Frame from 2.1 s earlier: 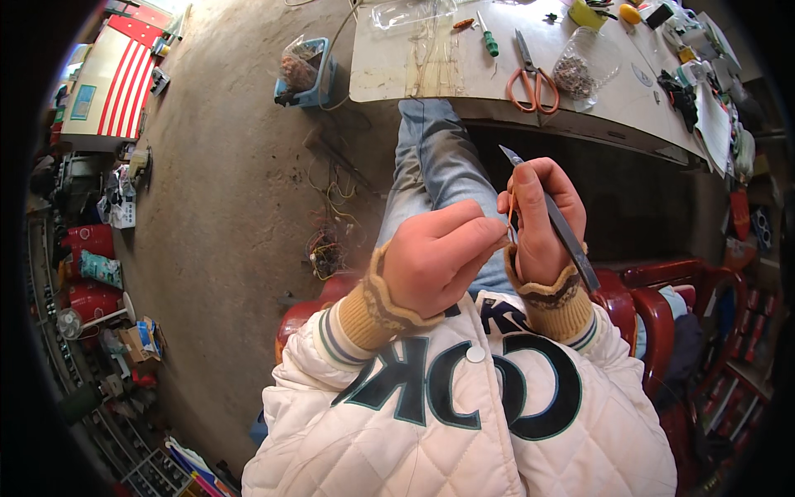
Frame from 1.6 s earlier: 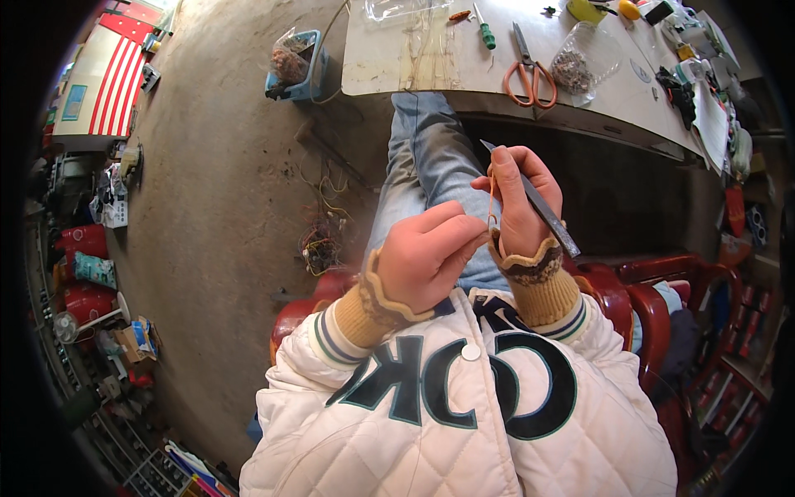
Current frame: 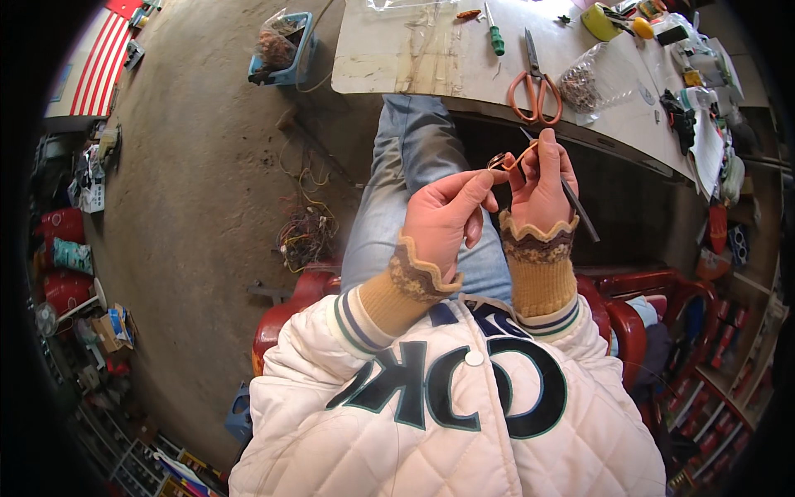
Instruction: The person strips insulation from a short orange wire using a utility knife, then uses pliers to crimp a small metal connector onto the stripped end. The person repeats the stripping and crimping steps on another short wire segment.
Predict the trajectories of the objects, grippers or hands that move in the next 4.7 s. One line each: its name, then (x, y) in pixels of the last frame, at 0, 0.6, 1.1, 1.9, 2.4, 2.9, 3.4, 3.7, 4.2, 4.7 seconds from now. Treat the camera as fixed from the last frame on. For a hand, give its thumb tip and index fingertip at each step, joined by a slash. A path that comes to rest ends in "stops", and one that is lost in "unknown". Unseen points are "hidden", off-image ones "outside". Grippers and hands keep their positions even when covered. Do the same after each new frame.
dark metal utility knife: (565, 189) (559, 159) (530, 102) (493, 80) stops
short copper wire strands: (494, 163) (480, 133) (464, 115) (478, 159) (493, 231) (472, 257) (450, 268) (468, 284) (461, 287) (438, 272)
orange wire insulation: (524, 153) (515, 117) (474, 56) stops
left hand: (485, 175)/(500, 175) (466, 144)/(483, 151) (451, 127)/(466, 132) (455, 169)/(474, 184) (468, 249)/(478, 237) (420, 260)/(438, 241) (444, 268)/(449, 288) (445, 301)/(449, 294) (408, 270)/(430, 254) (408, 239)/(449, 214)
right hand: (550, 132)/(538, 150) (540, 103)/(532, 119) (501, 79)/(513, 82) (483, 183)/(477, 125) (510, 230)/(524, 230) (508, 238)/(523, 300) (483, 269)/(470, 269) (506, 266)/(496, 253) (492, 295)/(515, 351) (444, 287)/(450, 322)

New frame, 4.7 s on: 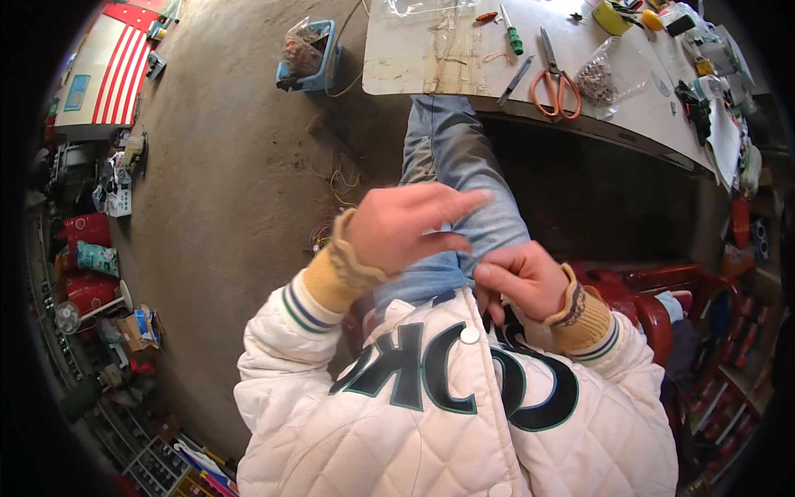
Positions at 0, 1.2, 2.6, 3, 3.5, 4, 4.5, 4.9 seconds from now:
short copper wire strands: (472, 257) (476, 228) (503, 94) (488, 66) stops
orange wire insulation: (496, 56) (496, 56) (496, 56) (496, 56) (485, 50) (409, 75) (431, 20) hidden
short dark wire segment: (455, 61) (455, 61) (455, 61) (458, 67) (414, 74) (315, 106) (316, 101) (375, 111)
left hand: (443, 225)/(482, 199) (465, 237)/(466, 265) (455, 92)/(456, 73) (454, 72)/(450, 66) (408, 81)/(408, 78) (321, 120)/(327, 110) (326, 112)/(324, 103) (379, 122)/(377, 114)
right hand: (478, 270)/(484, 306) (509, 232)/(500, 218) (504, 92)/(509, 93) (496, 71)/(502, 67) (488, 59)/(490, 55) (405, 71)/(405, 72) (429, 15)/(434, 18) (492, 35)/(496, 29)

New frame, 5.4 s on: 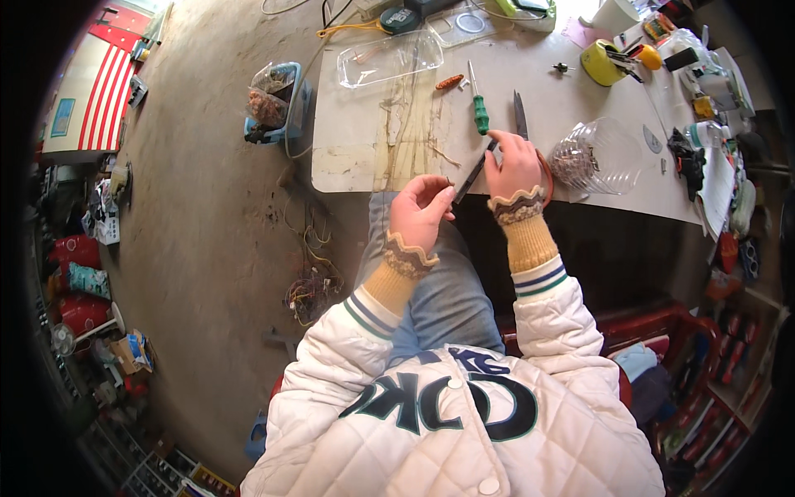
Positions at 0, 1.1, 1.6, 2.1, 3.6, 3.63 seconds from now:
dark metal utility knife: (475, 171) (507, 177) (485, 162) (470, 165) (481, 166) (482, 166)
short dark wire segment: (448, 183) (454, 154) (451, 152) (463, 154) (460, 148) (460, 147)
left hand: (452, 189)/(448, 183) (445, 156)/(451, 147) (446, 146)/(449, 140) (441, 139)/(448, 134) (449, 137)/(453, 126) (449, 137)/(452, 126)
right hand: (496, 153)/(494, 130) (555, 179)/(525, 188) (489, 167)/(493, 161) (475, 170)/(481, 159) (481, 173)/(484, 161) (481, 172)/(484, 161)

